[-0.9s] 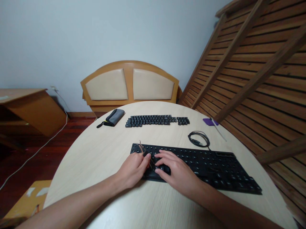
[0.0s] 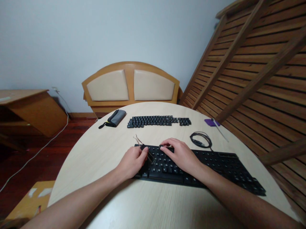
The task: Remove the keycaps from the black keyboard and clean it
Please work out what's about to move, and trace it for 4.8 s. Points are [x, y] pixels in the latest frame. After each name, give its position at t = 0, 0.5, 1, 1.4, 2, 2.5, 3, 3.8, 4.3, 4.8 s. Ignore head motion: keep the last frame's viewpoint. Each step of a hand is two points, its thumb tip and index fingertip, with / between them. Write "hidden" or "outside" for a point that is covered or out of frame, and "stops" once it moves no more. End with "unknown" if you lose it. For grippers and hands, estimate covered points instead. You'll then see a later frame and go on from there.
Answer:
wire keycap puller with black handle: [143, 148] [143, 148] [143, 148] [143, 148] [143, 148] [145, 151] [149, 156] [152, 159] [150, 156] [145, 149]
black keycap: [160, 146] [148, 128] [146, 127] [146, 126] [145, 126] [145, 126] [145, 126] hidden hidden hidden
left hand: [149, 147]/[143, 162] [149, 147]/[142, 163] [149, 148]/[142, 163] [148, 148]/[143, 162] [149, 148]/[142, 162] [151, 152]/[145, 164] [154, 157]/[148, 169] [157, 162]/[150, 176] [155, 156]/[149, 173] [151, 149]/[146, 167]
right hand: [162, 147]/[161, 147] [149, 130]/[149, 129] [147, 126]/[147, 126] [146, 126]/[146, 126] [158, 150]/[156, 143] [166, 187]/[158, 158] [161, 185]/[156, 162] [162, 176]/[159, 168] [162, 172]/[159, 171] [162, 166]/[160, 164]

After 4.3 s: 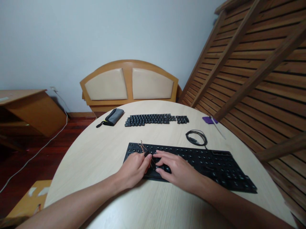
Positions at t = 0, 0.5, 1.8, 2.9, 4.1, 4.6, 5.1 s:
black keyboard: [183, 165] [183, 165] [183, 165] [183, 165] [177, 164] stops
wire keycap puller with black handle: [146, 154] [141, 147] [142, 147] [143, 148] [147, 156] [146, 155] [139, 147]
black keycap: [156, 167] [157, 162] [147, 124] [146, 124] [146, 124] hidden hidden
left hand: [151, 154]/[146, 171] [148, 147]/[142, 165] [147, 147]/[144, 165] [148, 148]/[144, 164] [152, 158]/[145, 172] [152, 156]/[148, 172] [147, 146]/[144, 163]
right hand: [158, 170]/[156, 168] [159, 164]/[156, 162] [147, 125]/[147, 123] [169, 182]/[160, 157] [158, 173]/[156, 167] [156, 170]/[156, 168] [160, 164]/[158, 161]

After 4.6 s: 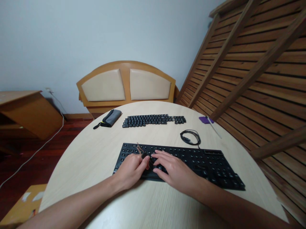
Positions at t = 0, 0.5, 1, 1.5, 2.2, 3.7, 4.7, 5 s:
black keyboard: [175, 163] [175, 163] [175, 163] [175, 163] [175, 163] [168, 163] stops
wire keycap puller with black handle: [143, 155] [137, 148] [138, 147] [139, 148] [140, 149] [141, 152] [144, 155] [144, 155]
black keycap: [153, 167] [155, 162] [156, 158] [152, 127] [147, 125] [147, 124] [147, 124] hidden
left hand: [149, 157]/[146, 173] [144, 147]/[142, 163] [145, 147]/[142, 162] [145, 148]/[142, 163] [146, 150]/[142, 166] [148, 153]/[141, 167] [149, 158]/[141, 171] [149, 157]/[142, 172]
right hand: [154, 171]/[153, 168] [158, 164]/[156, 161] [158, 160]/[156, 157] [153, 129]/[153, 127] [148, 126]/[148, 124] [152, 171]/[153, 151] [153, 169]/[153, 167] [154, 170]/[153, 167]

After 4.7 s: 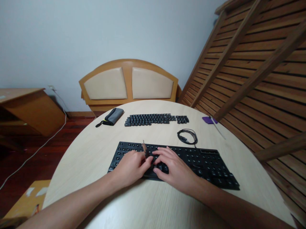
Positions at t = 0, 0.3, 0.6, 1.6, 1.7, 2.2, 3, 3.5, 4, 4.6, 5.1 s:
wire keycap puller with black handle: [147, 154] [146, 154] [147, 155] [144, 153] [144, 152] [141, 146] [143, 147] [143, 147] [142, 147] [143, 151] [146, 155]
black keycap: [153, 166] [153, 166] [153, 166] [153, 166] [153, 165] [159, 146] [154, 125] [154, 123] [153, 124] [153, 124] hidden
left hand: [151, 157]/[143, 171] [151, 157]/[145, 171] [152, 158]/[145, 173] [150, 153]/[145, 170] [149, 150]/[145, 168] [147, 146]/[143, 163] [148, 147]/[144, 163] [148, 148]/[144, 163] [148, 148]/[144, 163] [149, 153]/[143, 167] [152, 157]/[145, 171]
right hand: [155, 169]/[155, 166] [156, 170]/[155, 166] [157, 169]/[155, 167] [156, 169]/[155, 167] [156, 167]/[155, 166] [160, 147]/[159, 147] [155, 126]/[155, 125] [154, 125]/[153, 123] [156, 133]/[156, 126] [162, 181]/[157, 151] [160, 180]/[156, 158]

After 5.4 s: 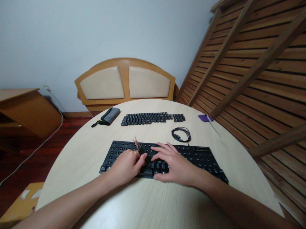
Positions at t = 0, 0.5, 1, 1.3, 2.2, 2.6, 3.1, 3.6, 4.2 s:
wire keycap puller with black handle: [141, 151] [142, 156] [140, 154] [141, 153] [140, 152] [136, 148] [141, 150] stops
black keycap: hidden [150, 166] [151, 165] [151, 165] [151, 165] [153, 163] [158, 143] [155, 123] [153, 122]
left hand: [147, 154]/[140, 170] [148, 159]/[141, 171] [147, 153]/[144, 170] [146, 152]/[144, 170] [146, 152]/[143, 169] [144, 147]/[141, 167] [146, 150]/[142, 166] [147, 150]/[143, 164] [147, 151]/[144, 163]
right hand: [156, 179]/[152, 162] [153, 179]/[152, 165] [153, 169]/[152, 166] [153, 169]/[153, 167] [153, 169]/[152, 167] [154, 165]/[155, 165] [159, 144]/[158, 144] [156, 125]/[156, 124] [154, 124]/[153, 122]

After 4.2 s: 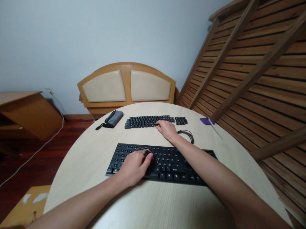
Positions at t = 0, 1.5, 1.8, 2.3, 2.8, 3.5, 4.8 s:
left hand: [152, 154]/[149, 166] [153, 159]/[150, 170] [151, 158]/[153, 156] [153, 155]/[152, 163] [155, 157]/[152, 157] [156, 160]/[156, 165] [156, 160]/[155, 164]
right hand: [157, 127]/[156, 125] [163, 183]/[158, 169] [165, 168]/[161, 161] [183, 140]/[177, 146] [163, 173]/[159, 167] [161, 173]/[157, 169] [160, 172]/[156, 170]

